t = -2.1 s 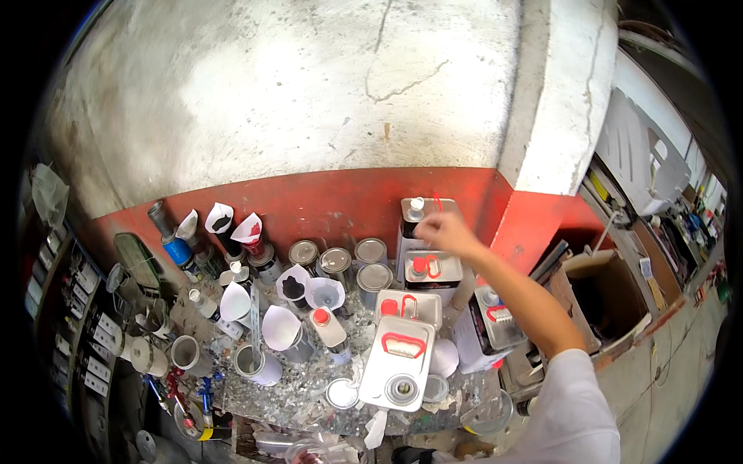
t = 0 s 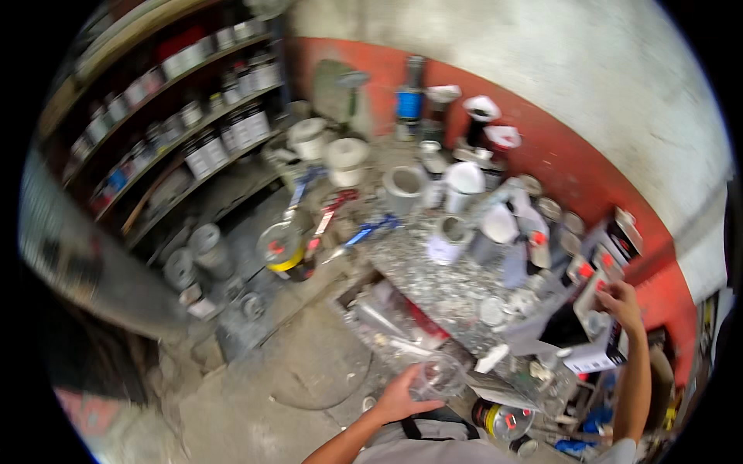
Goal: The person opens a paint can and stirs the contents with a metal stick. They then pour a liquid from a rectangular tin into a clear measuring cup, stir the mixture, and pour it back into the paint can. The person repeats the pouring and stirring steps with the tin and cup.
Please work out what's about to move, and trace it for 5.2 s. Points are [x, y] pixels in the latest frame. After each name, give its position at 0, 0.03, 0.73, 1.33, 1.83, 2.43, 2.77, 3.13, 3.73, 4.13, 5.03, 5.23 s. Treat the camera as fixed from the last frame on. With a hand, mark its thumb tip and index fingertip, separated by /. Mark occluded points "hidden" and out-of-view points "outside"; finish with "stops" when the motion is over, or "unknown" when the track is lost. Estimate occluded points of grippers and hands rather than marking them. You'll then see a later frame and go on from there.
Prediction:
large black-and-white rectangular tin with red handle: [565, 322] [563, 320] [573, 316] [544, 346] [501, 368] [486, 369] stops
clear plastic measuring cup: [438, 378] [435, 379] [409, 387] [437, 400] [438, 406] [411, 410] [405, 411] [400, 410] [399, 408] [405, 406] stops
left hand: [440, 403]/[431, 365] [438, 404]/[429, 366] [415, 414]/[401, 375] [433, 421]/[429, 382] [435, 427]/[429, 389] [409, 427]/[402, 394] [402, 427]/[395, 396] [397, 426]/[389, 396] [397, 423]/[388, 393] [402, 422]/[394, 392] stops
right hand: [601, 293]/[602, 294] [602, 293]/[604, 293] [601, 272]/[604, 288] [566, 314]/[566, 332] [493, 362]/[495, 375] [443, 385]/[445, 397] [424, 392]/[425, 403] [414, 393]/[418, 402] [413, 391]/[417, 396] [425, 386]/[425, 395] [421, 392]/[426, 402] [418, 394]/[420, 402]

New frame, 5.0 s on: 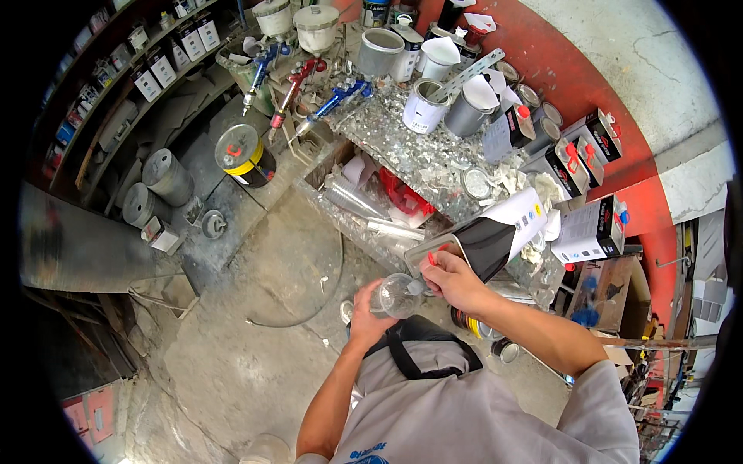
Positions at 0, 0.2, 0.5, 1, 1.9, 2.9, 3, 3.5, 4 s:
large black-and-white rectangular tin with red handle: [482, 239] [481, 239] [480, 240] [481, 237] [490, 237] [499, 229] [502, 226] [543, 206] [571, 200]
clear plastic measuring cup: [396, 297] [395, 299] [395, 299] [395, 297] [408, 288] [436, 268] [440, 265] [463, 259] [436, 147]
left hand: [397, 316]/[381, 282] [394, 319]/[378, 283] [395, 317]/[381, 284] [395, 316]/[380, 282] [410, 311]/[396, 271] [433, 301]/[434, 258] [438, 300]/[438, 256] [459, 294]/[460, 245] [459, 179]/[434, 141]
right hand: [419, 263]/[427, 276] [416, 266]/[417, 279] [415, 268]/[417, 280] [418, 263]/[419, 277] [451, 247]/[455, 262] [514, 204]/[506, 218] [519, 201]/[512, 214] [561, 176]/[557, 189] [602, 174]/[594, 185]

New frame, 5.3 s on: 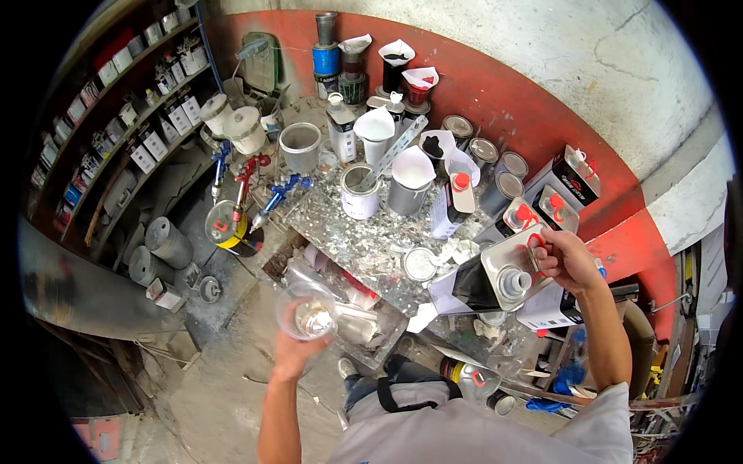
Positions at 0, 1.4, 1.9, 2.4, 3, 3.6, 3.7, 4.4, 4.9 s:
large black-and-white rectangular tin with red handle: [497, 276] [363, 333] [359, 332] [359, 332] [362, 332] [369, 333] [373, 330] [510, 272] [664, 215]
clear plastic measuring cup: [309, 314] [340, 361] [329, 361] [326, 362] [326, 362] [342, 358] [346, 355] [325, 339] [335, 311]
left hand: [332, 342]/[311, 302] [348, 380]/[325, 349] [336, 377]/[312, 350] [333, 376]/[311, 351] [333, 375]/[311, 352] [350, 374]/[329, 343] [356, 374]/[335, 339] [343, 365]/[321, 324] [357, 337]/[329, 286]
right hand: [546, 227]/[538, 245] [345, 325]/[351, 333] [321, 335]/[327, 340] [314, 337]/[320, 345] [312, 339]/[319, 347] [349, 327]/[347, 334] [364, 321]/[361, 329] [540, 233]/[526, 253] [709, 139]/[707, 178]

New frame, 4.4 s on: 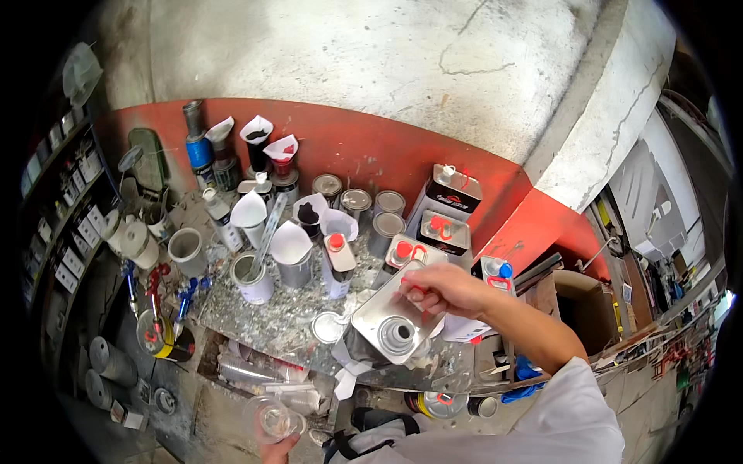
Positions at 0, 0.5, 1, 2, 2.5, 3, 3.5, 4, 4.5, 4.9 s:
large black-and-white rectangular tin with red handle: [392, 318] [536, 202] [545, 189] [497, 217] stops
clear plastic measuring cup: [271, 420] [264, 394] [260, 389] [254, 390] [279, 354] [285, 360] [286, 371] [296, 372] [304, 368] [301, 373]
blue cap: [505, 270] [505, 270] [505, 270] [505, 270] [505, 270] [528, 216] [518, 200] stops
left hand: [295, 438]/[262, 408] [291, 411]/[253, 374] [279, 399]/[261, 379] [279, 394]/[242, 374] [299, 364]/[268, 330] [306, 370]/[274, 339] [313, 378]/[276, 349] [321, 380]/[282, 351] [328, 373]/[288, 346] [328, 381]/[285, 353]
right hand: [406, 274]/[402, 295] [573, 99]/[582, 138] [568, 106]/[583, 137] [493, 180]/[508, 200] [511, 258]/[520, 259] [527, 226]/[528, 216] [523, 207]/[520, 198] [514, 196]/[524, 203] [519, 193]/[520, 190] [523, 203]/[524, 201]

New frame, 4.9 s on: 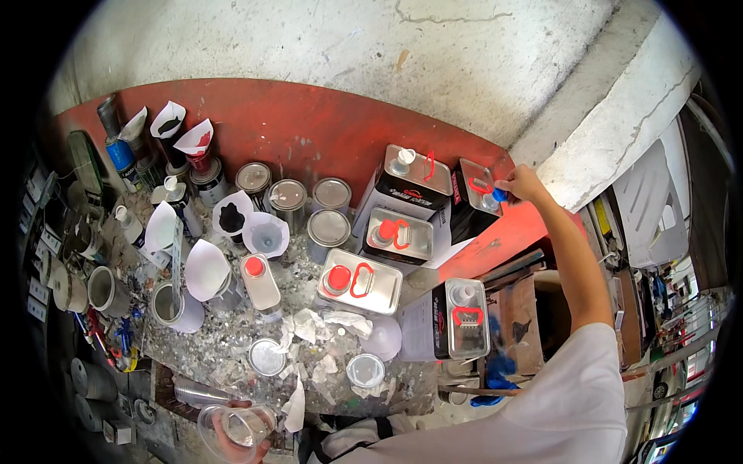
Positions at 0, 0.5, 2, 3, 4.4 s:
clear plastic measuring cup: [236, 430] [234, 440] outside [222, 341] [225, 334]
small rectangular tin: [261, 285] [261, 285] [261, 285] [266, 286] [338, 435]
red screw cap: [253, 266] [253, 266] [253, 266] [253, 266] [312, 422]
left hand: [263, 442]/[217, 403] [262, 451]/[214, 413] outside/[208, 439] [246, 352]/[218, 331] [304, 437]/[303, 422]
right hand: [502, 193]/[504, 190] [495, 190]/[504, 193] [508, 197]/[500, 186] [264, 316]/[296, 279] [336, 450]/[347, 417]

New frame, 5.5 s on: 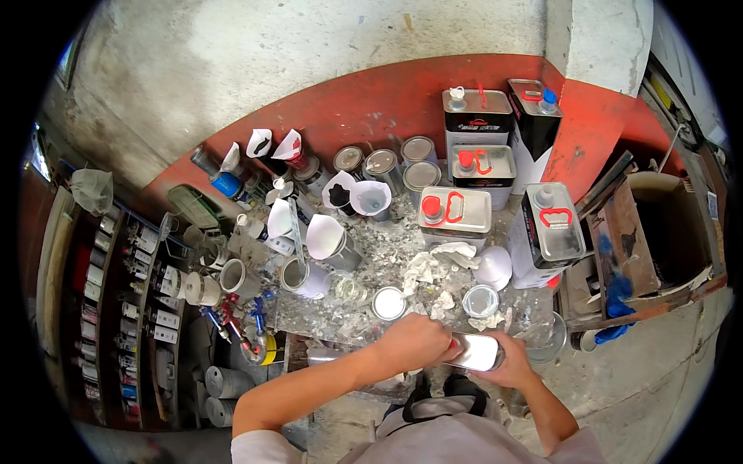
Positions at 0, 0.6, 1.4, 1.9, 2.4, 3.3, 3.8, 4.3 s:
clear plastic measuring cup: [349, 290] [349, 290] [349, 290] hidden hidden [357, 275] [333, 251] [304, 237]
small rectangular tin: [472, 353] [480, 347] [491, 331] [498, 326] [495, 327] [437, 320] [394, 276] [372, 239]
red screw cap: [454, 346] [462, 337] [477, 316] [473, 235] [474, 214] [474, 214] hidden hidden
left hand: [438, 351]/[438, 337] [453, 348]/[444, 333] [478, 324]/[472, 308] [473, 249]/[468, 235] [452, 285]/[449, 265] [370, 293]/[359, 277] [351, 284]/[337, 248] [315, 267]/[319, 217]
right hand: [472, 372]/[481, 336] [476, 366]/[489, 333] [484, 354]/[502, 319] [491, 348]/[512, 316] [491, 352]/[513, 322] [454, 342]/[474, 304] [433, 297]/[440, 231] [417, 257]/[413, 162]

